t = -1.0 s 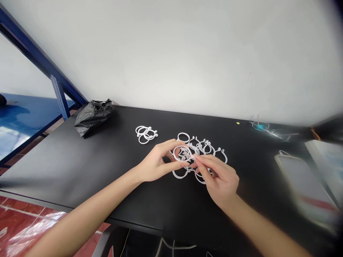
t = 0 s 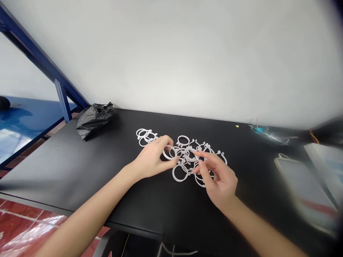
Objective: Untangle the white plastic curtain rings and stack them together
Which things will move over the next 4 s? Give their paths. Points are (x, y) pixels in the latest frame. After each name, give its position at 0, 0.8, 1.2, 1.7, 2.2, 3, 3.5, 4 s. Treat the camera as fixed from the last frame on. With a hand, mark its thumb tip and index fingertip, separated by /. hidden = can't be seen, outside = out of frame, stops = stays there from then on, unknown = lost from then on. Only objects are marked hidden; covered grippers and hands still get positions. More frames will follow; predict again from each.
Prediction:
white plastic curtain ring: (170, 152) (150, 135) stops
white plastic curtain ring: hidden (175, 153) (175, 153) (175, 153) (174, 158) (178, 153) (177, 151) (181, 157)
left hand: (177, 158)/(171, 151) (155, 141)/(154, 133) (162, 139)/(161, 130) (175, 155)/(178, 151) (177, 166)/(182, 155) (175, 153)/(184, 148) (181, 159)/(185, 148) (182, 166)/(185, 151)
right hand: (201, 164)/(198, 154) (201, 164)/(195, 156) (201, 164)/(195, 156) (200, 164)/(195, 157) (200, 165)/(195, 158) (200, 165)/(194, 157) (201, 164)/(195, 158) (195, 165)/(190, 160)

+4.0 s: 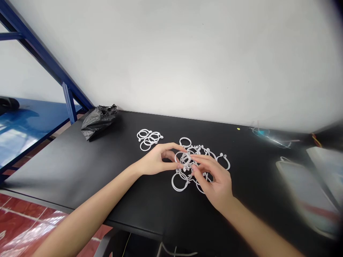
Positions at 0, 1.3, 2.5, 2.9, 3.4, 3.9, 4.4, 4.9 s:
white plastic curtain ring: (182, 158) (178, 149) (178, 152) (180, 157) (181, 161) (177, 156) (156, 141) (157, 145)
left hand: (183, 167)/(186, 153) (181, 159)/(180, 146) (182, 161)/(182, 150) (184, 168)/(186, 153) (188, 172)/(191, 157) (183, 162)/(185, 151) (159, 144)/(162, 137) (162, 147)/(164, 139)
right hand: (196, 167)/(191, 161) (194, 166)/(187, 164) (203, 163)/(194, 164) (191, 167)/(190, 164) (193, 166)/(189, 165) (192, 166)/(191, 156) (198, 165)/(193, 158) (198, 165)/(192, 159)

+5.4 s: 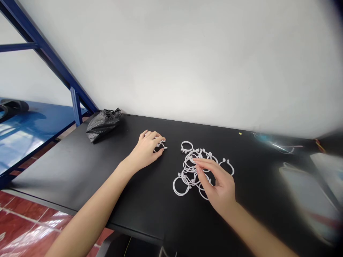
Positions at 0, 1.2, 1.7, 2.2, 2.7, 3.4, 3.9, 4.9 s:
white plastic curtain ring: (187, 146) (183, 153) (180, 150) (183, 156) (189, 166) (180, 160) (161, 144) (158, 140)
left hand: (161, 148)/(166, 142) (183, 148)/(181, 151) (185, 148)/(187, 152) (180, 144)/(184, 161) (196, 173)/(197, 163) (190, 166)/(185, 157) (168, 144)/(168, 142) (180, 161)/(176, 163)
right hand: (200, 169)/(194, 165) (201, 170)/(195, 168) (201, 170)/(196, 168) (201, 171)/(196, 167) (200, 171)/(198, 163) (199, 170)/(203, 155) (202, 171)/(198, 163) (203, 171)/(197, 164)

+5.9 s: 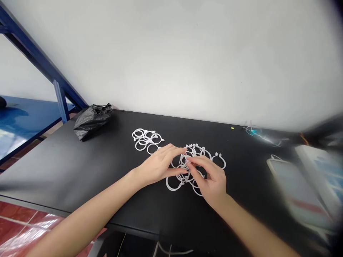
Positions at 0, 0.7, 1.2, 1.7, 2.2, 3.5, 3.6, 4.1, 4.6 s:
white plastic curtain ring: (179, 161) (175, 171) (174, 171) (170, 169) (171, 168) (153, 137) (154, 138) (153, 135) (153, 135)
left hand: (186, 172)/(188, 152) (175, 168)/(178, 170) (177, 172)/(179, 169) (184, 182)/(179, 165) (186, 177)/(180, 163) (157, 132)/(156, 135) (161, 134)/(161, 137) (181, 163)/(184, 162) (183, 164)/(184, 162)
right hand: (191, 165)/(187, 161) (186, 177)/(177, 172) (186, 177)/(183, 164) (191, 172)/(186, 165) (190, 172)/(186, 167) (193, 169)/(188, 167) (194, 169)/(189, 167) (197, 154)/(195, 151) (195, 154)/(195, 153)

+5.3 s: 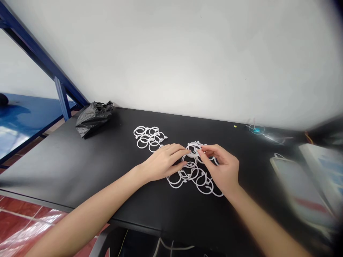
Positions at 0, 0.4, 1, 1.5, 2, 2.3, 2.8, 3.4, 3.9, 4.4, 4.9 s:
white plastic curtain ring: (193, 148) (187, 148) (186, 148) (181, 152) (181, 152) (180, 153) (182, 155) (182, 155) (181, 155) (153, 129) (148, 133)
left hand: (186, 162)/(191, 154) (186, 158)/(186, 156) (186, 158)/(184, 154) (187, 163)/(186, 145) (187, 161)/(187, 146) (188, 163)/(185, 146) (189, 167)/(186, 147) (189, 167)/(187, 147) (189, 166)/(185, 149) (162, 130)/(154, 125) (151, 133)/(146, 135)
right hand: (200, 152)/(200, 149) (198, 157)/(197, 150) (200, 156)/(196, 152) (198, 160)/(192, 154) (198, 160)/(192, 157) (196, 160)/(194, 151) (195, 161)/(193, 153) (196, 160)/(193, 155) (198, 160)/(192, 157) (199, 158)/(194, 155) (199, 158)/(194, 154)

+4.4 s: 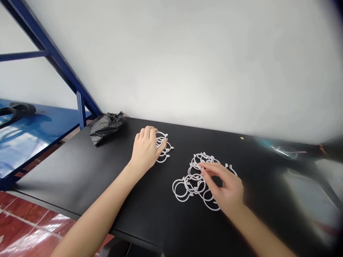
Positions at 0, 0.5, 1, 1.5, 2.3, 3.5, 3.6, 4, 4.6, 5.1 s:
white plastic curtain ring: hidden hidden (199, 158) (201, 157) (188, 162) (185, 163) (186, 163) (185, 162) (156, 143) hidden
left hand: (168, 140)/(160, 135) (157, 142)/(152, 144) (182, 161)/(186, 157) (188, 168)/(194, 160) (193, 172)/(182, 168) (193, 173)/(190, 160) (192, 172)/(191, 160) (191, 170)/(191, 157) (159, 142)/(156, 140) (178, 154)/(179, 151)

